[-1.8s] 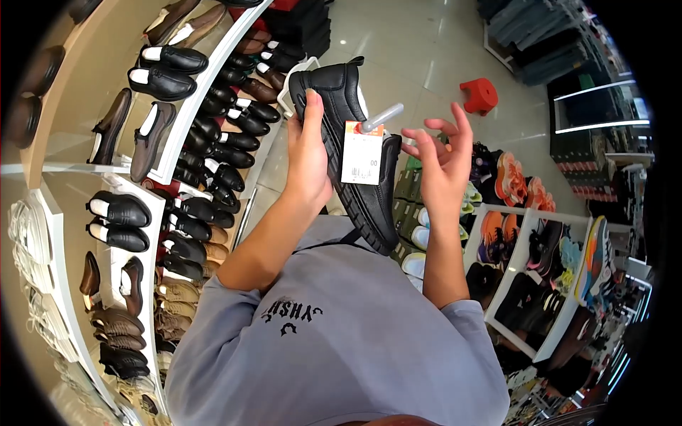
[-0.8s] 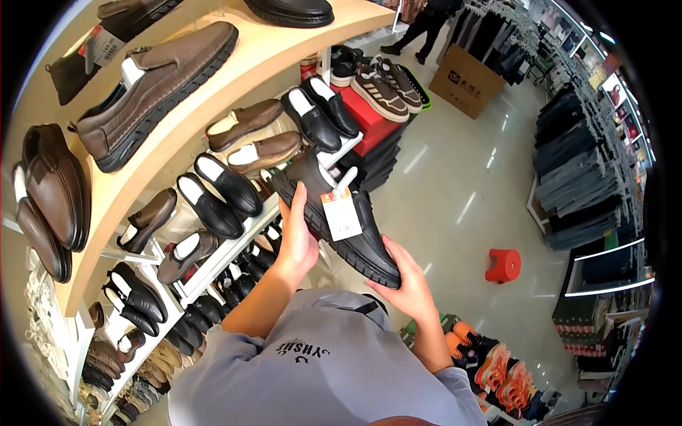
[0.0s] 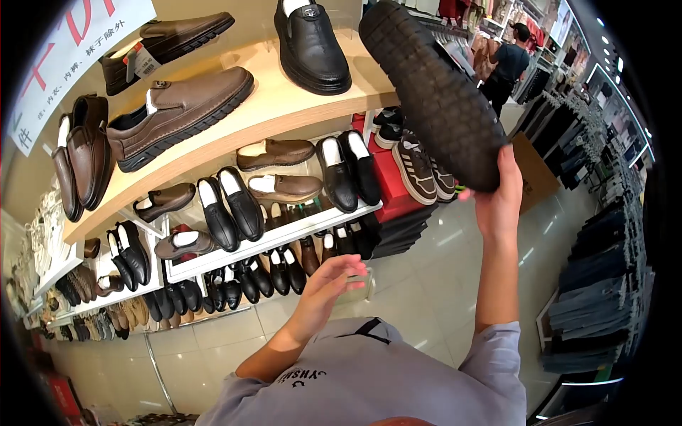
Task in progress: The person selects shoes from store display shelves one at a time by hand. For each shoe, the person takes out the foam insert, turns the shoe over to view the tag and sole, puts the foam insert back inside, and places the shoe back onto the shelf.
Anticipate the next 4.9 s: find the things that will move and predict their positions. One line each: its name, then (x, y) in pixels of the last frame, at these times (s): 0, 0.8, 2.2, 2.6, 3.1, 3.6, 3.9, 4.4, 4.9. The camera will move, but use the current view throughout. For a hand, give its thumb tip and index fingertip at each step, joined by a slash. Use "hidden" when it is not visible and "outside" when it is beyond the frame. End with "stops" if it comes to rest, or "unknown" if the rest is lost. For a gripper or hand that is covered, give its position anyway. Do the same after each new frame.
black leather loafer with tag: (437, 96) (375, 58) (369, 55) (369, 55) (369, 55) (369, 55) (369, 55) hidden hidden
white and beige sneaker: (63, 220) (63, 220) (63, 220) (63, 220) (61, 228) (70, 328) (86, 342) (86, 359) (91, 359)
left hand: (343, 277)/(358, 258) outside (138, 390)/(142, 387) (108, 323)/(108, 316) (108, 322)/(111, 317) (56, 328)/(65, 309) (71, 335)/(78, 324) (75, 354)/(79, 343) (79, 360)/(81, 347)
right hand: (507, 146)/(475, 135) (410, 38)/(392, 54) (120, 324)/(112, 303) (37, 239)/(34, 222) (45, 217)/(46, 197) (56, 321)/(50, 312) (78, 344)/(73, 323) (82, 342)/(86, 345) (92, 334)/(87, 318)

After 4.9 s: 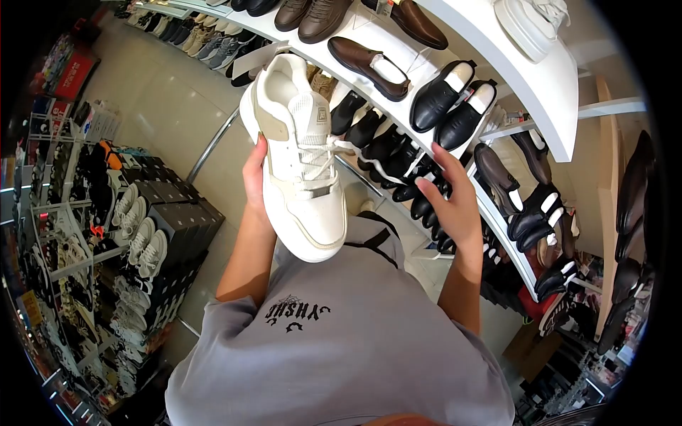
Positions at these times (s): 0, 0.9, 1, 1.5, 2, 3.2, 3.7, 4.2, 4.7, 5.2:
white and beige sneaker: (298, 160) (318, 210) (311, 232) (325, 232) (297, 217) (129, 223) (130, 128) (137, 106) (117, 107) (89, 120)
left hand: (259, 137)/(296, 118) (308, 209)/(287, 185) (295, 228)/(276, 206) (317, 266)/(310, 212) (300, 258)/(263, 203) (93, 228)/(108, 195) (99, 127)/(118, 106) (112, 102)/(136, 88) (97, 100)/(116, 92) (74, 118)/(85, 111)
right hand: (421, 181)/(435, 147) (510, 243)/(500, 219) (544, 252)/(531, 238) (437, 218)/(427, 207) (318, 221)/(293, 181) (153, 176)/(155, 143) (130, 87)/(118, 79) (137, 87)/(135, 89) (111, 98)/(112, 101) (74, 92)/(68, 92)

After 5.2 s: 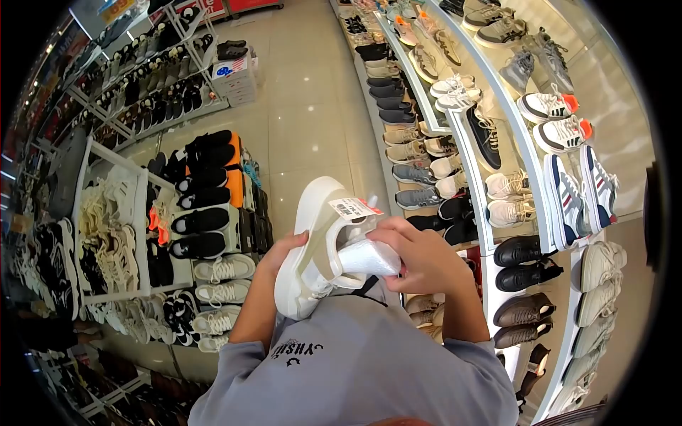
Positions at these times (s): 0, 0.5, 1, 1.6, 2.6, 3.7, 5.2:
white and beige sneaker: (318, 247) (303, 139) (316, 53) (275, 10) outside outside outside
white foam strip insert: hidden (350, 94) hidden hidden outside hidden outside
white toe-shaped foam insert: (369, 258) (356, 108) (382, 24) outside outside outside hidden
left hand: (305, 232)/(324, 227) (290, 123)/(307, 123) (300, 51)/(311, 48) (261, 7)/(275, 8) outside outside outside/(340, 1)
right hand: (390, 276)/(375, 239) (372, 130)/(372, 92) (406, 17)/(414, 6) outside outside outside outside

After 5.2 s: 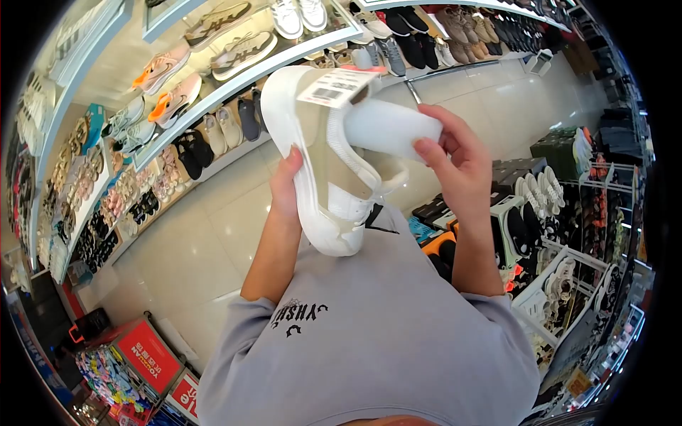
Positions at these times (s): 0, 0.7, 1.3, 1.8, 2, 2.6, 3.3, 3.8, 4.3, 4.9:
white and beige sneaker: (325, 160) (492, 91) (545, 62) (577, 78) (582, 79) (586, 57) (597, 71) (598, 70) (595, 52) hidden
left hand: (292, 145)/(321, 126) (503, 91)/(487, 70) (551, 52)/(543, 49) (582, 84)/(574, 63) (587, 83)/(579, 64) (586, 48)/(581, 47) (598, 59)/(594, 53) (598, 60)/(592, 51) (595, 44)/(590, 36) unknown
right hand: (419, 138)/(421, 108) (529, 115)/(521, 115) (585, 92)/(579, 87) (602, 97)/(602, 97) (606, 99)/(605, 98) (589, 70)/(596, 70) (606, 92)/(600, 89) (607, 86)/(602, 84) (601, 64)/(597, 65) unknown

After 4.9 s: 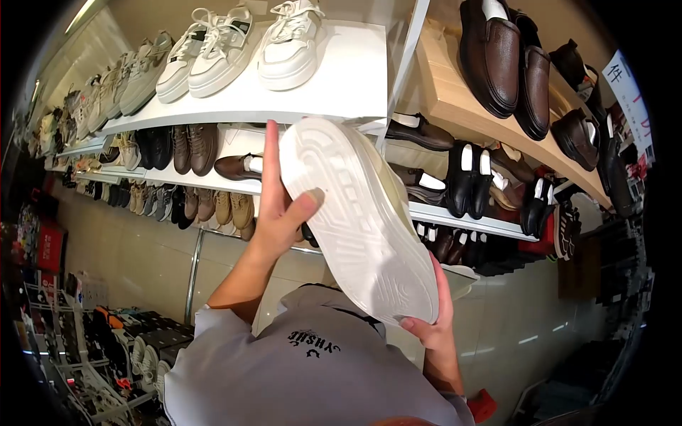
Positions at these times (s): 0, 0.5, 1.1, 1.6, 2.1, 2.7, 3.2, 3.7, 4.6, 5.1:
white and beige sneaker: (360, 218) (382, 102) (347, 47) stops
brown leather loafer with tag: (573, 67) (573, 67) (573, 67) (573, 67) (573, 67) (573, 67) (568, 69) (576, 83) (575, 229) (471, 255)
white plastic-wrapped foam insert: hidden hidden hidden hidden hidden hidden hidden hidden (595, 225) (484, 246)
left hand: (318, 193)/(277, 126) (286, 318)/(288, 301) (235, 306)/(239, 294) (272, 271)/(280, 265) (341, 294)/(349, 289) (436, 276)/(438, 268) (450, 259)/(451, 253) (448, 261)/(447, 257) (532, 267)/(536, 246) (474, 285)/(467, 264)
right hand: (401, 322)/(431, 251) (390, 186)/(434, 116) (333, 71)/(371, 42) (361, 137)/(379, 109) (472, 245)/(487, 221) (599, 153)/(613, 130) (591, 117)/(593, 88) (599, 124)/(611, 97) (593, 248)/(618, 225) (505, 303)/(518, 265)

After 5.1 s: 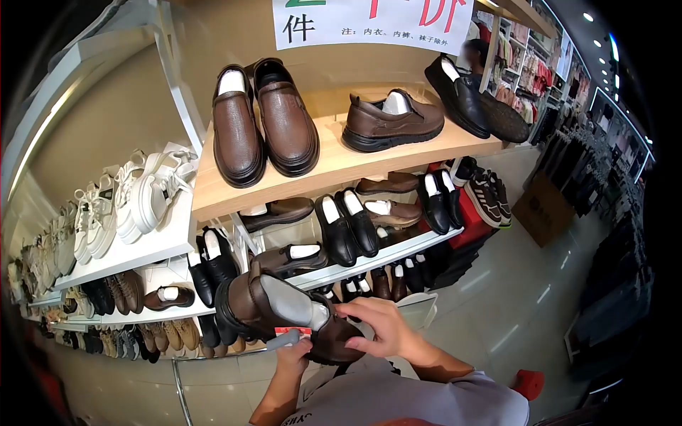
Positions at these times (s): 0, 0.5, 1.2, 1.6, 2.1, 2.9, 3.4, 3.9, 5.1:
brown leather loafer with tag: (288, 314) (240, 387) (209, 404) (176, 378) (149, 345) (141, 363) (119, 404) (102, 407) (58, 372)
white plastic-wrapped foam insert: (290, 302) (249, 381) (211, 397) (179, 370) (150, 337) (132, 339) (107, 383) (91, 384) (56, 354)
left hand: (309, 339)/(300, 322) (236, 400)/(249, 381) (203, 414)/(209, 395) (167, 386)/(173, 370) (137, 355)/(145, 342) (126, 364)/(141, 358) (105, 407)/(110, 397) (90, 407)/(95, 400) (50, 374)/(55, 361)
right hand: (344, 344)/(339, 303) (247, 402)/(236, 372) (205, 407)/(203, 388) (174, 375)/(175, 360) (145, 335)/(146, 324) (129, 343)/(132, 342) (101, 381)/(104, 378) (85, 379)/(90, 381) (54, 357)/(55, 349)

